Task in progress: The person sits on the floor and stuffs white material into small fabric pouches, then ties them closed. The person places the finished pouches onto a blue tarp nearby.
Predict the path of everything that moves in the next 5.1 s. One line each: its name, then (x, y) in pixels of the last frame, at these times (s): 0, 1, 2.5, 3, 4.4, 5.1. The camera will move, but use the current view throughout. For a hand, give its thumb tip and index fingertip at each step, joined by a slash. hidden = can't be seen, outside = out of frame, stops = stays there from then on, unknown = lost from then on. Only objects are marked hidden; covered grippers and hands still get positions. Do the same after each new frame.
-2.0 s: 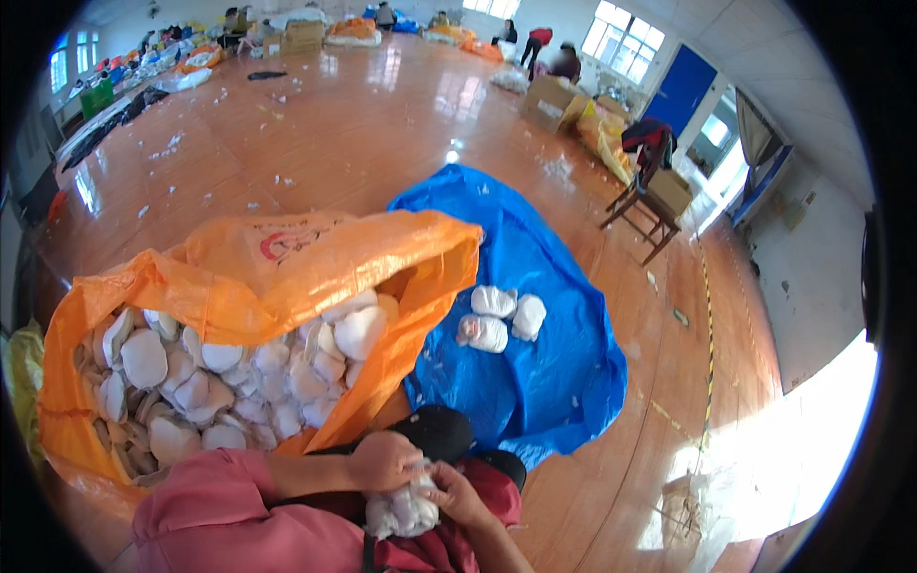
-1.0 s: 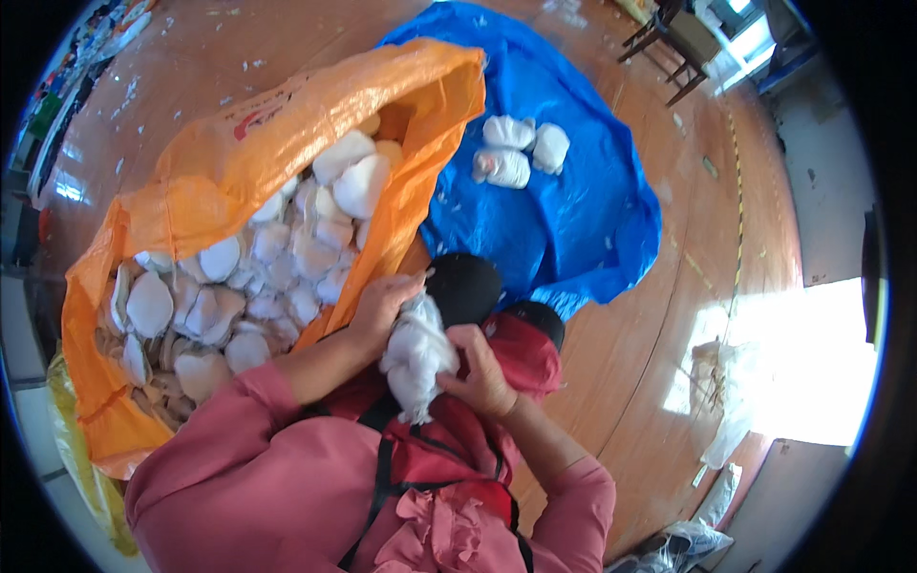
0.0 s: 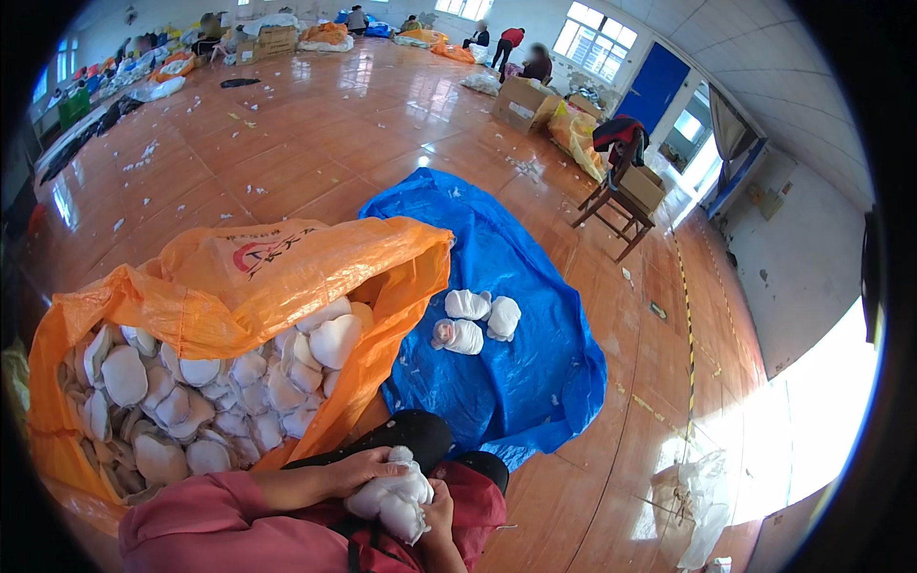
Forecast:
white fabric bundle: (396, 496) (395, 510) (376, 501) (377, 504) (359, 511) (376, 512)
left hand: (405, 468)/(410, 461) (396, 511)/(391, 482) (371, 495)/(383, 475) (370, 488)/(377, 475) (347, 509)/(353, 499) (371, 498)/(373, 465)
right hand: (399, 496)/(418, 484) (393, 504)/(397, 489) (380, 505)/(393, 492) (383, 508)/(391, 497) (371, 520)/(375, 501) (388, 505)/(388, 495)

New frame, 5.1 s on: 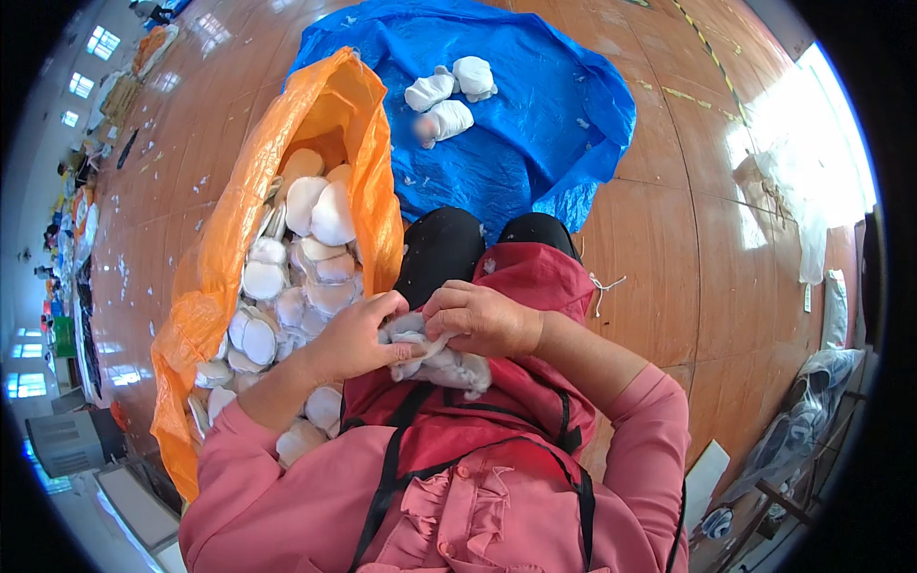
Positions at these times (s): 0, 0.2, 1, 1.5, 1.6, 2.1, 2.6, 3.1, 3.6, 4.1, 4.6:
white fabric bundle: (437, 361) (450, 364) (443, 371) (445, 369) (447, 367) (451, 386) (452, 379) (447, 352) (460, 370) (464, 375) (468, 364)
left hand: (420, 349)/(405, 311) (433, 351)/(419, 320) (426, 371)/(390, 358) (419, 361)/(392, 355) (421, 365)/(392, 353) (422, 380)/(397, 370) (423, 391)/(401, 380) (414, 385)/(395, 391) (430, 395)/(411, 399) (437, 408)/(425, 410) (448, 366)/(424, 356)
right hand: (449, 343)/(434, 335) (459, 343)/(444, 338) (457, 372)/(459, 352) (466, 359)/(463, 345) (460, 353)/(455, 335) (458, 382)/(461, 370) (470, 386)/(477, 371) (484, 370)/(474, 336) (450, 356)/(455, 350) (466, 356)/(473, 356) (480, 360)/(469, 344)

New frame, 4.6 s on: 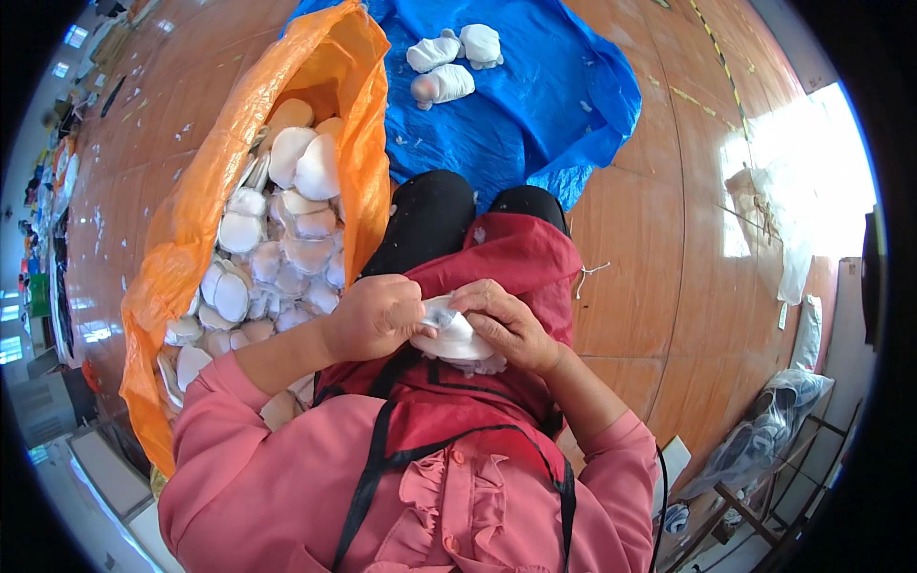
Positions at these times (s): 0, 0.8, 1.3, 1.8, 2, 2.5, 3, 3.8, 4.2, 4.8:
white fabric bundle: (454, 335) (451, 336) (441, 337) (449, 333) (445, 322) (446, 317) (450, 336) (468, 313) (481, 280) (447, 280)
left hand: (433, 336)/(409, 323) (433, 301)/(421, 303) (432, 322)/(425, 307) (448, 305)/(436, 307) (435, 277)/(433, 290) (411, 258)/(413, 266) (441, 346)/(407, 349) (451, 356)/(475, 281) (472, 297)/(460, 261) (444, 324)/(451, 316)
right hand: (466, 332)/(457, 314) (453, 340)/(468, 328) (458, 344)/(449, 319) (451, 330)/(456, 306) (446, 322)/(453, 296) (448, 319)/(453, 287) (454, 350)/(452, 314) (491, 299)/(480, 289) (501, 259)/(497, 250) (461, 295)/(455, 267)

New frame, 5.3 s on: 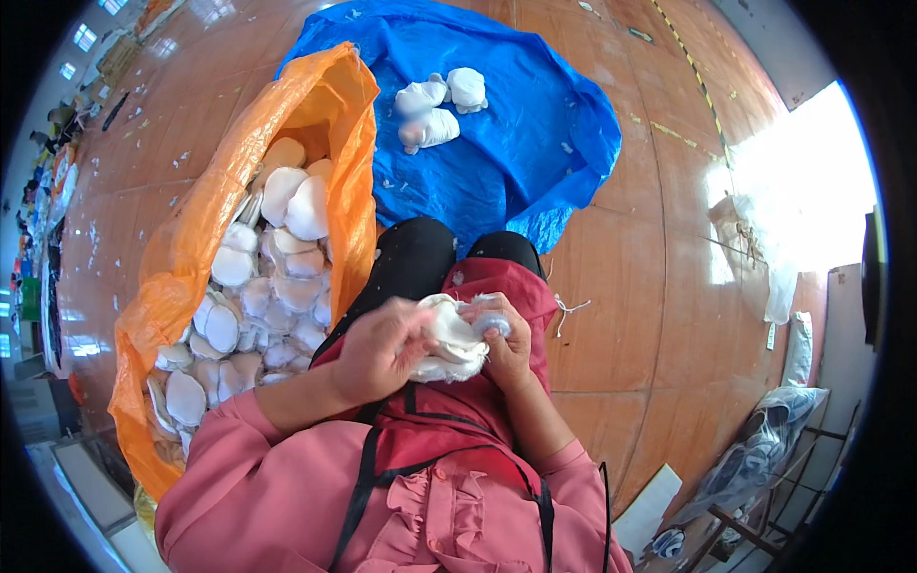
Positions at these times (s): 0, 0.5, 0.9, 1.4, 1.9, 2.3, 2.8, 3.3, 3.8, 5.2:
white fabric bundle: (451, 340) (443, 382) (458, 391) (451, 384) (447, 374) (434, 367) (403, 360) (406, 370) (408, 367) (394, 317)
left hand: (448, 351)/(437, 314) (444, 358)/(450, 361) (441, 400)/(404, 397) (450, 385)/(442, 350) (450, 380)/(441, 349) (455, 348)/(442, 334) (432, 328)/(428, 328) (419, 354)/(421, 336) (398, 378)/(413, 364) (392, 305)/(377, 291)
right hand: (484, 330)/(467, 317) (480, 356)/(461, 341) (478, 342)/(461, 345) (474, 340)/(464, 333) (456, 325)/(466, 334) (449, 319)/(451, 325) (434, 313)/(438, 316) (426, 310)/(427, 325) (428, 323)/(423, 336) (418, 312)/(415, 284)

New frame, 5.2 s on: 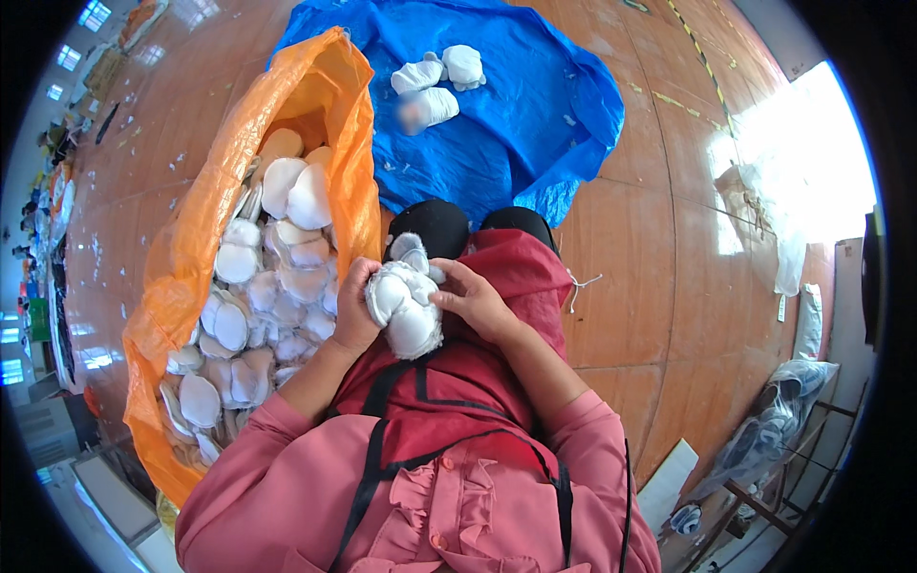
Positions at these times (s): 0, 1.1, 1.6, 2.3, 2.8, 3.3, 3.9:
white fabric bundle: (405, 302) (431, 300) (441, 286) (426, 302) (429, 300) (432, 296) (442, 300)
left hand: (403, 290)/(387, 276) (430, 320)/(409, 277) (439, 295)/(416, 261) (430, 290)/(416, 273) (424, 300)/(412, 278) (430, 289)/(418, 274) (436, 315)/(432, 288)
right hand: (430, 295)/(425, 266) (433, 289)/(441, 258) (453, 270)/(455, 255) (432, 303)/(442, 265) (436, 309)/(456, 260) stops

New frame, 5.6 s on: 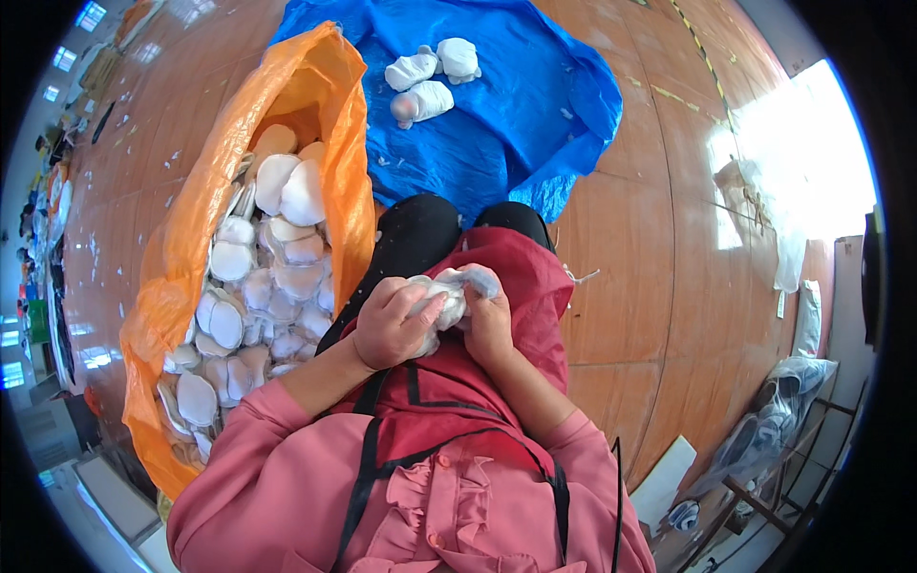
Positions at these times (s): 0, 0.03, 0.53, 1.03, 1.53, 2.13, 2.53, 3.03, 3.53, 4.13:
white fabric bundle: (444, 302) (445, 301) (442, 321) (436, 327) (440, 335) (419, 332) stops
left hand: (427, 314)/(443, 300) (429, 313)/(445, 299) (436, 315)/(434, 295) (440, 314)/(433, 296) (431, 346)/(429, 330) (412, 335)/(406, 293) (397, 342)/(411, 313) (400, 324)/(410, 307) (404, 299)/(398, 287) (396, 306)/(405, 292)
right hand: (463, 286)/(461, 270) (465, 284)/(462, 268) (449, 279)/(449, 271) (439, 271)/(443, 278) (431, 287)/(429, 294) (410, 311)/(415, 280) (431, 340)/(424, 306) (434, 337)/(444, 338) (436, 348)/(447, 351) (431, 329)/(437, 311)

